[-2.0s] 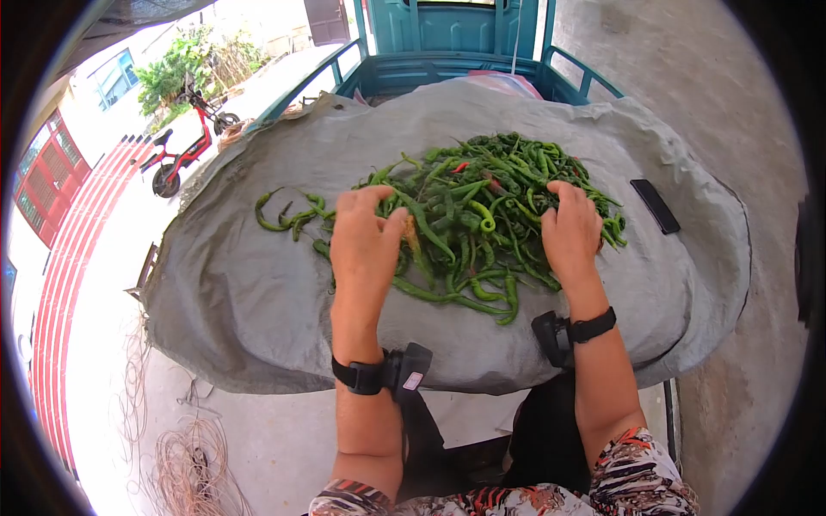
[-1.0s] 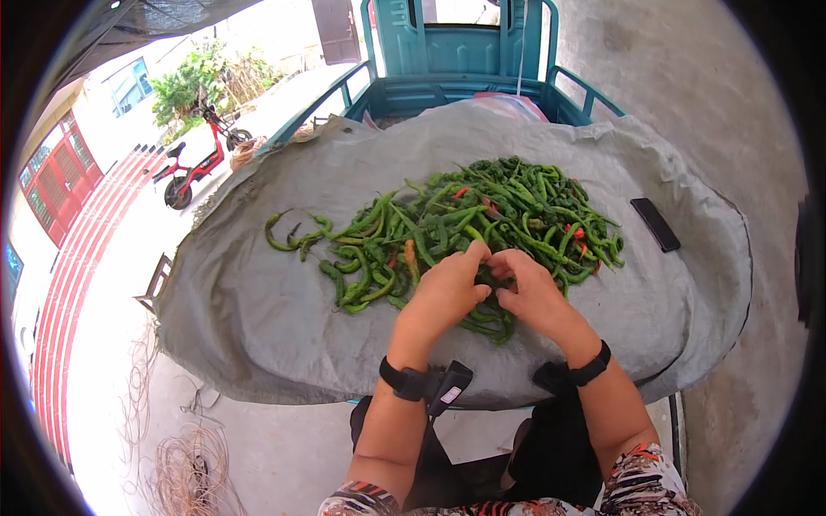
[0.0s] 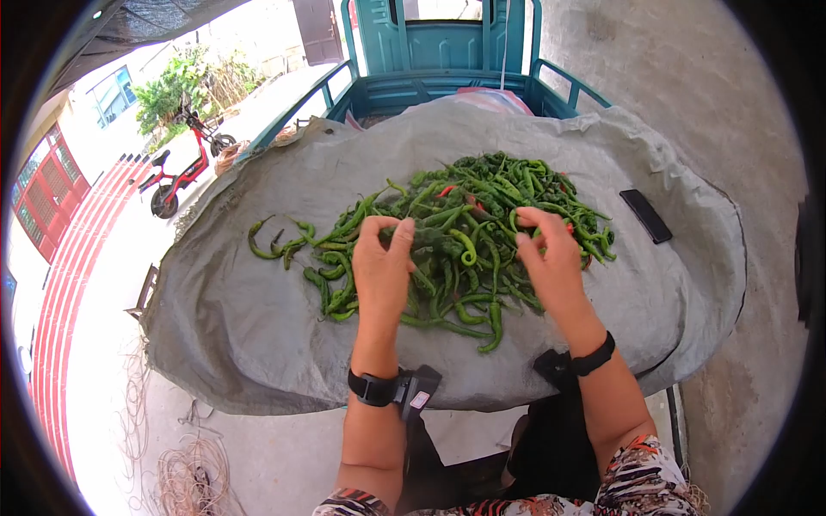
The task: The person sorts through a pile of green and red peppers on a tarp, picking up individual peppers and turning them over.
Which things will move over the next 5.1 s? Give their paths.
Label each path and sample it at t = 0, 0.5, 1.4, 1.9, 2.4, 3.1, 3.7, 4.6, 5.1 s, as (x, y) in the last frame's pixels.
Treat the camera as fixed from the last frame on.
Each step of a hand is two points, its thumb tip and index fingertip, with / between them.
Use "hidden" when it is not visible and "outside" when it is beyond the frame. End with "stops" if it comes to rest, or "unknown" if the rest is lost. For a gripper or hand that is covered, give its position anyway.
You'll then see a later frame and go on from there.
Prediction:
small red pepper: (569, 228) hidden hidden (568, 228) (519, 230) (369, 222) (325, 233) stops
long wavy green pepper: hidden hidden hidden (532, 257) (532, 257) (532, 257) (529, 244) (434, 269) (427, 309)
browning green pepper: hidden hidden hidden hidden hidden hidden hidden (545, 206) (518, 212)
left hand: (410, 221)/(404, 229) (411, 229)/(399, 215) (364, 217)/(373, 215) (402, 225)/(405, 214) (487, 246)/(487, 230) (382, 219)/(367, 201) (508, 264)/(501, 237) (370, 214)/(384, 208) (375, 220)/(363, 203)
right hand: (520, 240)/(520, 220) (550, 225)/(555, 218) (550, 229)/(554, 212) (568, 233)/(575, 236) (534, 232)/(540, 253) (558, 223)/(557, 211) (570, 209)/(561, 195) (535, 244)/(530, 219) (541, 222)/(542, 210)

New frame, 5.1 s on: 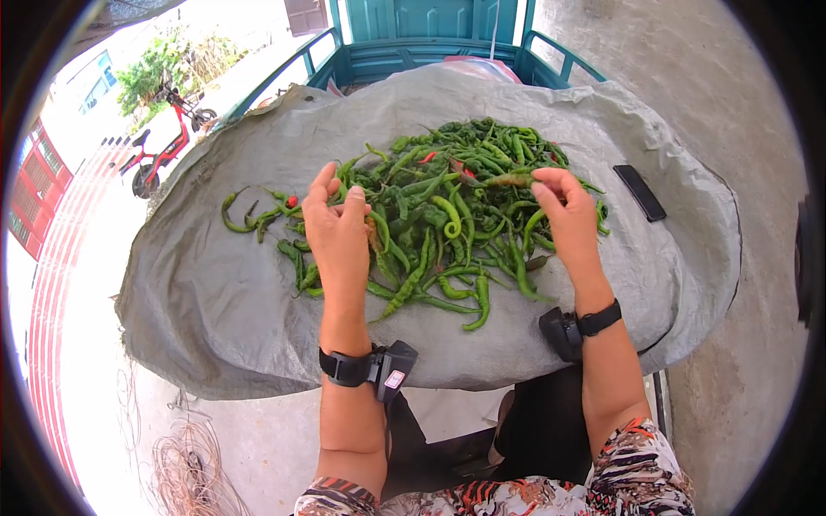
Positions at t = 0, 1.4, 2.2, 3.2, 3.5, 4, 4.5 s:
browning green pepper: (508, 179) hidden hidden (370, 196) stops
long tapered light green pepper: hidden hidden hidden (453, 233) (404, 240) (394, 266) (384, 289)
short thick green pepper: hidden hidden hidden hidden hidden (453, 279) (458, 201)
left hand: (350, 186)/(338, 168) (377, 210)/(367, 186) (391, 225)/(380, 207) (439, 211)/(459, 218) (343, 176)/(360, 183) (425, 231)/(422, 215) (419, 209)/(420, 219)
right hand: (533, 190)/(535, 178) (506, 237)/(516, 221) (459, 252)/(448, 239) (463, 246)/(456, 220) (464, 275)/(467, 255) (472, 285)/(463, 265) (496, 228)/(490, 218)

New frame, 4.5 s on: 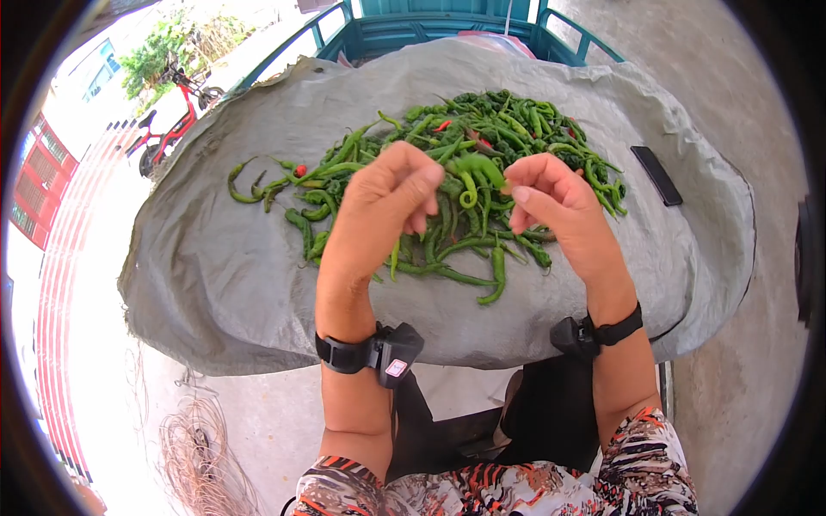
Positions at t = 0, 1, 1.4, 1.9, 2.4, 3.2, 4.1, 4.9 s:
hook-tipped green pepper: (498, 275) (486, 229) (478, 203) hidden hidden hidden hidden hidden
left hand: (435, 173)/(436, 184) (429, 187)/(424, 178) (473, 224)/(454, 219) (407, 184)/(387, 162) (422, 190)/(414, 171) (455, 184)/(440, 157) (445, 193)/(442, 167) (423, 175)/(409, 148)
right hand: (516, 197)/(509, 187) (506, 193)/(499, 196) (523, 181)/(506, 188) (470, 213)/(466, 179) (482, 201)/(485, 194) (564, 149)/(549, 152) (535, 171)/(544, 168) (501, 190)/(501, 184)

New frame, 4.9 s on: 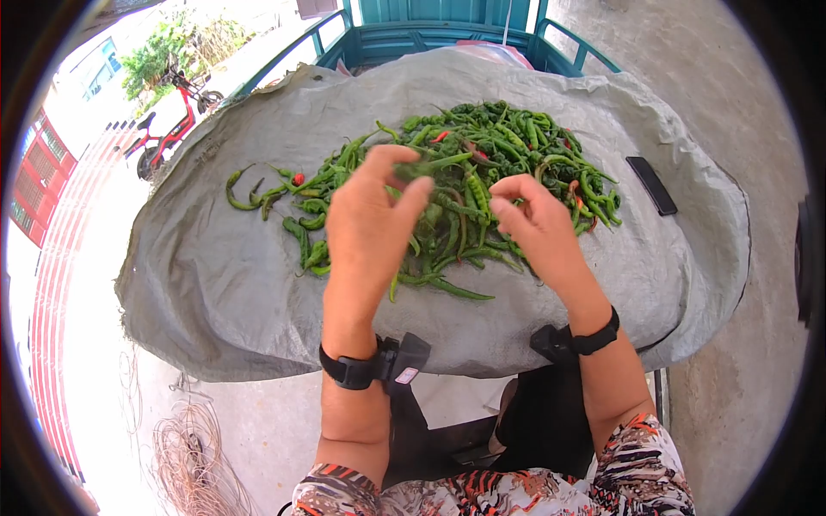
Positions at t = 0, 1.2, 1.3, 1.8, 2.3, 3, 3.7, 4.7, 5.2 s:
long smooth green pepper: hidden (467, 165) (465, 173) (480, 166) (405, 141) (351, 165) hidden hidden hidden
bumpy bright green pepper: (479, 192) (525, 200) (526, 202) (544, 181) (530, 187) (478, 223) (398, 200) stops
plump green pepper: hidden hidden hidden hidden hidden hidden hidden (475, 187) (384, 151)
left hand: (421, 186)/(408, 160) (428, 176)/(424, 154) (431, 180)/(436, 159) (433, 180)/(447, 185) (332, 153)/(350, 154) (449, 190)/(459, 186) (367, 160)/(362, 146) (426, 165)/(447, 175) (347, 151)/(356, 159)
right hand: (497, 202)/(497, 196) (535, 195)/(517, 172) (540, 200)/(517, 175) (557, 178)/(531, 158) (541, 186)/(502, 167) (491, 220)/(473, 204) (466, 248)/(447, 230) (535, 179)/(515, 174) (464, 240)/(455, 228)

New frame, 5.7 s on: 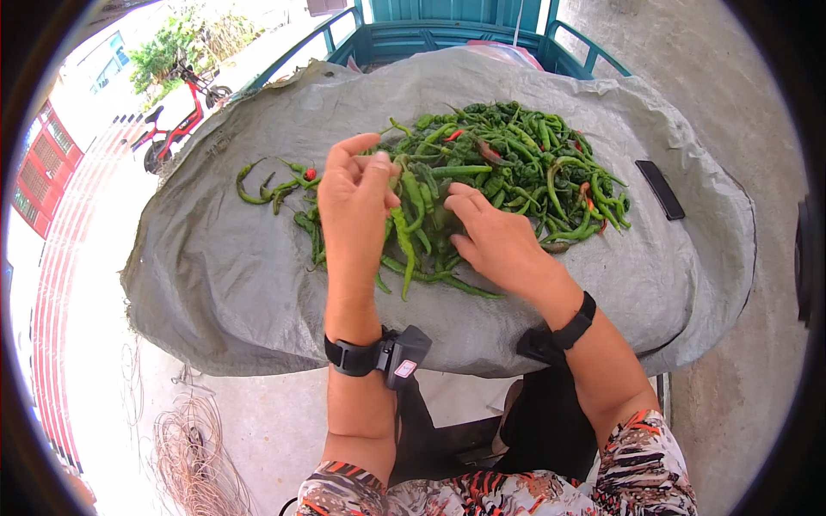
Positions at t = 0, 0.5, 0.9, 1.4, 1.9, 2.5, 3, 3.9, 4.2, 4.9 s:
thick dark green pepper: hidden hidden hidden hidden hidden hidden hidden hidden (490, 201) (526, 183)
left hand: (382, 155)/(378, 140) (447, 201)/(447, 182) (479, 217)/(475, 177) (465, 172)/(451, 163) (345, 157)/(323, 141) (468, 223)/(485, 200) (470, 198)/(469, 188) (470, 232)/(485, 205) (466, 222)/(474, 201) (485, 209)/(481, 192)
right hand: (461, 237)/(454, 208) (475, 215)/(467, 208) (513, 180)/(508, 174) (524, 178)/(520, 170) (522, 179)/(518, 173) (538, 172)/(533, 167) (517, 189)/(511, 169) (544, 178)/(558, 150) (528, 188)/(528, 163) (563, 170)/(568, 163)

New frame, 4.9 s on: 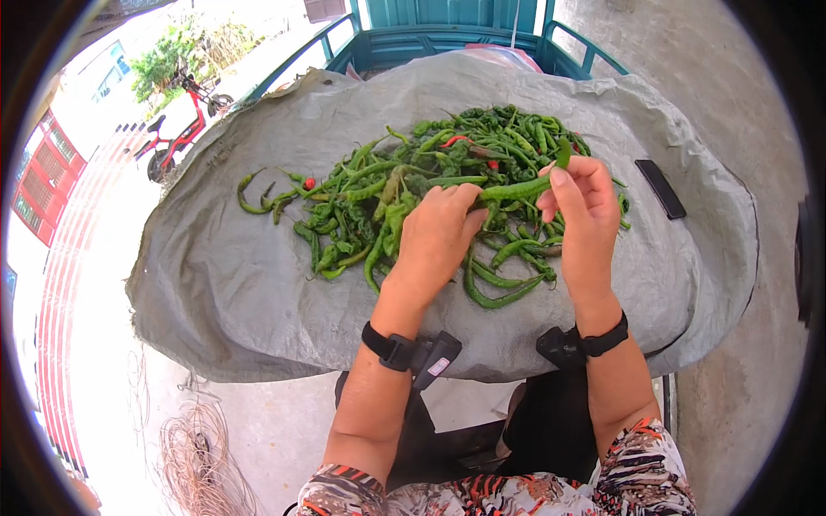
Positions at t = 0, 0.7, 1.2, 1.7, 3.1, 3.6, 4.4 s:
thick dark green pepper: (516, 190) (463, 194) (462, 188) (455, 185) (463, 174) (463, 174) hidden
curved brown-streaked green pepper: hidden hidden (553, 172) (553, 172) (541, 178) (571, 148) (530, 192)
left hand: (480, 216)/(476, 198) (454, 165)/(462, 158) (429, 159)/(433, 160) (384, 153)/(410, 155) (401, 167)/(398, 148) (438, 177)/(440, 161) (493, 188)/(483, 164)
right hand: (556, 174)/(561, 167) (541, 177)/(542, 164) (487, 219)/(483, 222) (497, 211)/(489, 207) (551, 194)/(554, 187) (570, 163)/(573, 158) (553, 170)/(526, 173)

